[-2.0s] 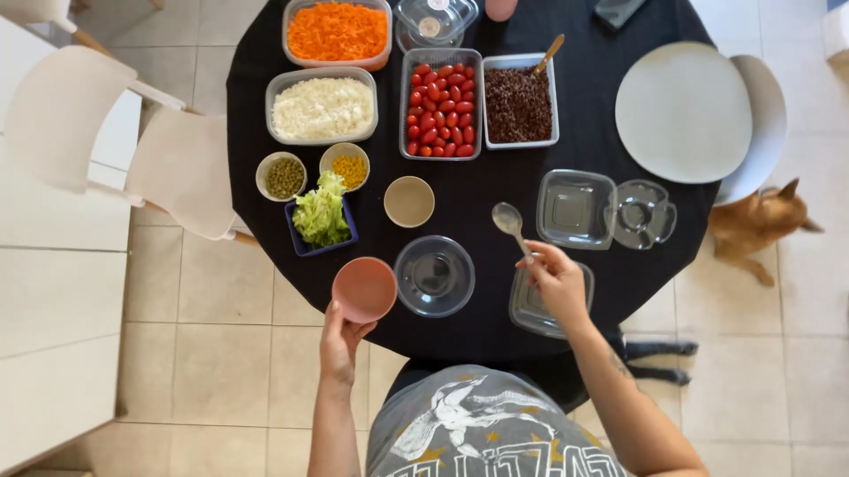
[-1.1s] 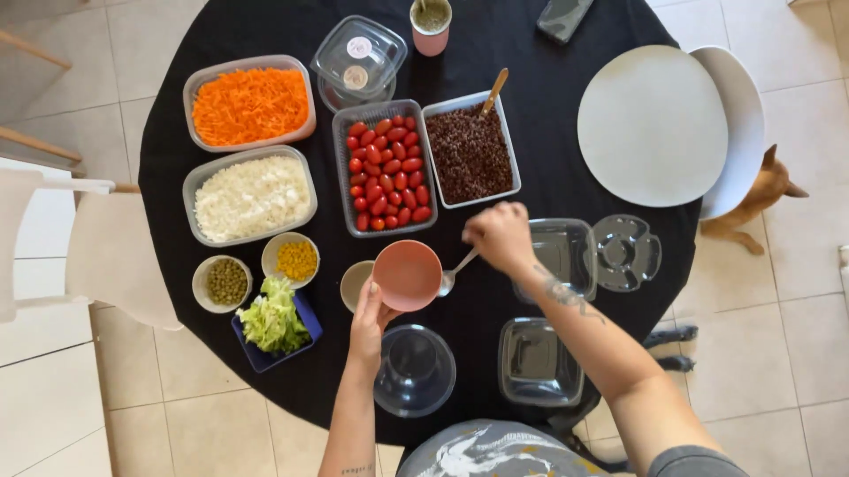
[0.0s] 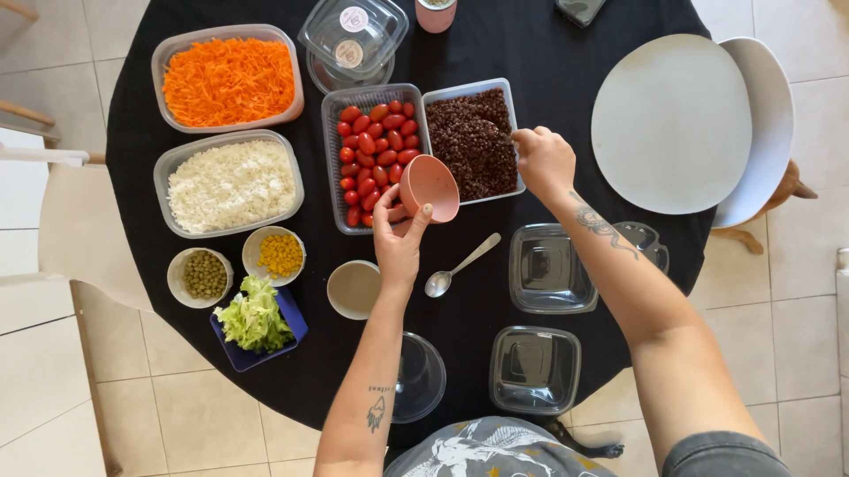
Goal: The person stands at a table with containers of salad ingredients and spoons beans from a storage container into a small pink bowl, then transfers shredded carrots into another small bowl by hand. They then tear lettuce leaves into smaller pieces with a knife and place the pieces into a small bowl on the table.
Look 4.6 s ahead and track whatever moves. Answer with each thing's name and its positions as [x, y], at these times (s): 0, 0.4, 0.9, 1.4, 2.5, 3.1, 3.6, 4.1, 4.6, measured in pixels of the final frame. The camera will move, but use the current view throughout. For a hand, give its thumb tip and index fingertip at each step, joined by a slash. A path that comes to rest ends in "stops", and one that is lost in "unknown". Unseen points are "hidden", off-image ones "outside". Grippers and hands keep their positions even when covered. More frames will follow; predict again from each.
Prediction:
small pink bowl: [430, 189] [439, 173] [462, 146] [424, 158] [450, 140] [413, 149] [443, 146] [450, 148] [438, 152]
wooden-handled spoon: [507, 136] [515, 142] [498, 143] [505, 120] [481, 128] [491, 153] [509, 140] [515, 141] [513, 132]
left hand: [430, 207]/[396, 187] [430, 184]/[404, 168] [443, 156]/[430, 144] [406, 172]/[391, 159] [426, 155]/[420, 142] [391, 164]/[383, 152] [422, 162]/[415, 151] [429, 161]/[420, 151] [417, 166]/[409, 155]
right hand: [522, 145]/[515, 138] [526, 146]/[521, 139] [517, 154]/[509, 143] [526, 150]/[515, 128] [520, 157]/[497, 136] [498, 161]/[491, 152] [526, 155]/[516, 140] stops

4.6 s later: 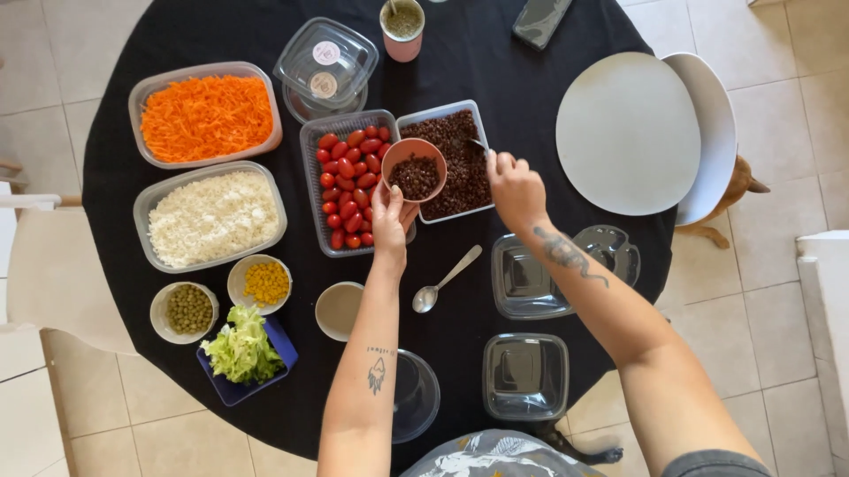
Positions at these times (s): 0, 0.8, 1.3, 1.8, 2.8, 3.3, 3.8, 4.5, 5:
small pink bowl: [414, 170] [413, 170] [428, 164] [391, 171] [429, 165] [398, 169] [406, 170] [421, 165] [376, 169]
wooden-handled spoon: [483, 147] [491, 159] [459, 163] [468, 168] [454, 181] [470, 161] [480, 168] [483, 130] [468, 175]
left hand: [395, 185]/[387, 175] [395, 183]/[384, 172] [408, 180]/[400, 170] [373, 186]/[362, 178] [409, 179]/[400, 168] [379, 186]/[370, 174] [388, 184]/[377, 173] [398, 180]/[393, 168] [355, 186]/[346, 174]
right hand: [502, 170]/[491, 157] [502, 167]/[491, 154] [498, 181]/[466, 163] [477, 174]/[464, 165] [492, 196]/[464, 180] [493, 186]/[475, 166] [495, 185]/[481, 165] [521, 161]/[498, 134] [480, 190]/[468, 181]

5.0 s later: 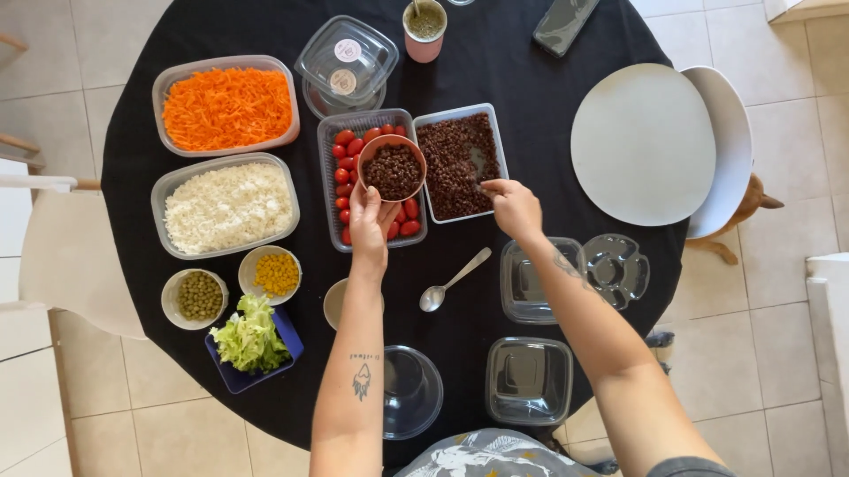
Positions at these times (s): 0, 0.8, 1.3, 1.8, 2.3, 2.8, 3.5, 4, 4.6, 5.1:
small pink bowl: [391, 168] [439, 174] [443, 174] [437, 174] [422, 174] [424, 180] [441, 179] [412, 234] [417, 409] [379, 433]
wooden-handled spoon: [482, 179] [494, 169] [467, 190] [471, 194] [497, 174] [501, 178] [493, 173] [491, 190] [502, 191] [502, 191]
left hand: [370, 184]/[362, 172] [417, 187]/[412, 175] [418, 187]/[415, 173] [413, 189]/[409, 175] [399, 188]/[396, 175] [403, 192]/[397, 180] [418, 193]/[413, 178] [376, 254]/[378, 231] [362, 438]/[373, 401] [352, 446]/[354, 443]
right hand: [492, 194]/[481, 185] [517, 184]/[503, 167] [501, 203]/[481, 190] [496, 209]/[480, 195] [520, 200]/[505, 178] [521, 194]/[510, 180] [514, 196]/[500, 175] [474, 234]/[470, 215] [448, 435]/[439, 402] [381, 462]/[362, 460]

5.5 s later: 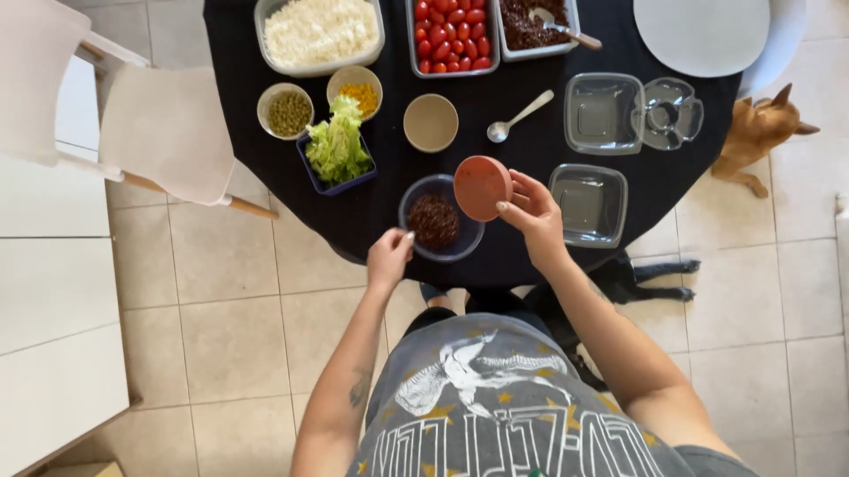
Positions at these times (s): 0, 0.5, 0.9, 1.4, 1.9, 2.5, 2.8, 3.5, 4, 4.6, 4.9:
small pink bowl: [483, 188] [509, 187] [481, 208] [470, 214] [536, 92] [603, 15] [593, 11] stops
small beige bowl: [431, 122] [431, 122] [431, 122] [431, 122] [431, 122] [431, 110] [427, 62] [192, 208] [25, 246] [141, 26] outside
round clear plastic bowl: [442, 217] [458, 210] stops
left hand: [410, 236]/[410, 238] [428, 230]/[425, 236] [447, 212]/[446, 192] [444, 213]/[445, 191] [430, 116]/[427, 94] [404, 94]/[409, 86] [404, 66]/[398, 58] [182, 232]/[165, 209] outside [96, 27]/[115, 21] outside
right hand: [497, 204]/[513, 172] [538, 195]/[535, 176] [516, 207]/[503, 192] [497, 210]/[495, 195] [559, 97]/[561, 87] [617, 25]/[623, 25] outside [219, 187]/[212, 173] [55, 230]/[60, 211] [211, 8]/outside outside

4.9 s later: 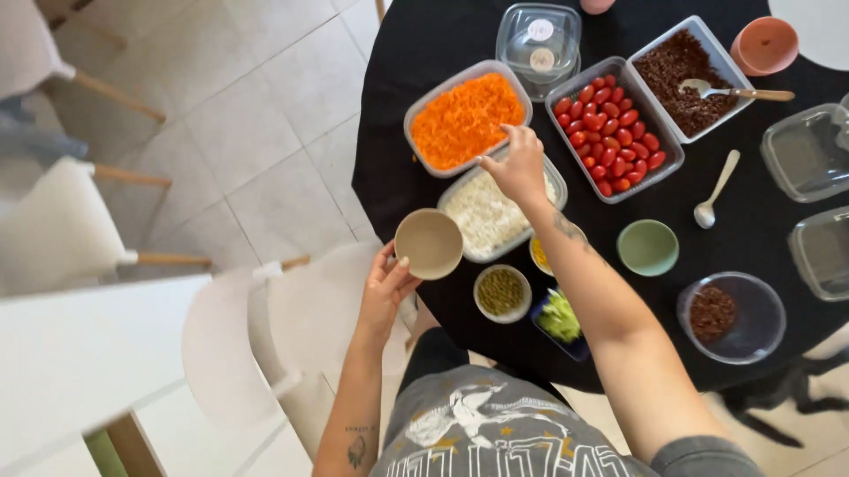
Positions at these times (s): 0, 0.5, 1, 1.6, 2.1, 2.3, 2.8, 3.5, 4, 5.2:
small beige bowl: [428, 244] [366, 137] [397, 83] [446, 78] [446, 83] [446, 81] [409, 81] [451, 87] [450, 81] [414, 85]
portion of shredded carrots: hidden [467, 99] [464, 96] [448, 65] [439, 76] [435, 72] [405, 72] [448, 72] [446, 73] [411, 76]
left hand: [406, 259]/[399, 240] [342, 137]/[341, 130] [379, 80]/[374, 73] [435, 87]/[427, 69] [432, 95]/[426, 74] [430, 92]/[424, 73] [392, 91]/[386, 73] [438, 95]/[432, 74] [435, 94]/[429, 61] [398, 99]/[391, 69]
right hand: [479, 162]/[502, 127] [431, 124]/[459, 87] [463, 115]/[470, 90] [442, 88]/[459, 56] [450, 104]/[448, 68] [443, 94]/[433, 64] [454, 139]/[470, 103] [457, 93]/[460, 64] [451, 104]/[442, 77] [482, 118]/[464, 90]

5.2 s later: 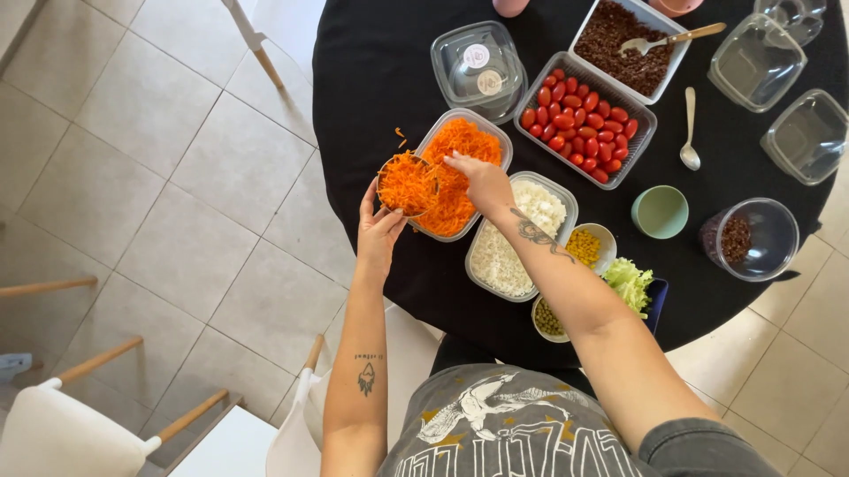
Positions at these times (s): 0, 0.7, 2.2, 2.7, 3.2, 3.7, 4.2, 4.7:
small beige bowl: [406, 186] [400, 191] [428, 188] [543, 279] [665, 375] outside outside [836, 248]
portion of shredded carrots: [406, 184] [400, 190] [429, 186] [544, 277] [666, 373] [797, 476] outside [818, 254]
left hand: [401, 210]/[375, 180] [395, 216]/[368, 186] [422, 217]/[405, 182] unknown
right hand: [476, 177]/[446, 159] [443, 195]/[435, 172] [483, 177]/[473, 164] [545, 241]/[545, 224] [748, 444]/[747, 430] outside/[800, 463] outside [829, 272]/outside

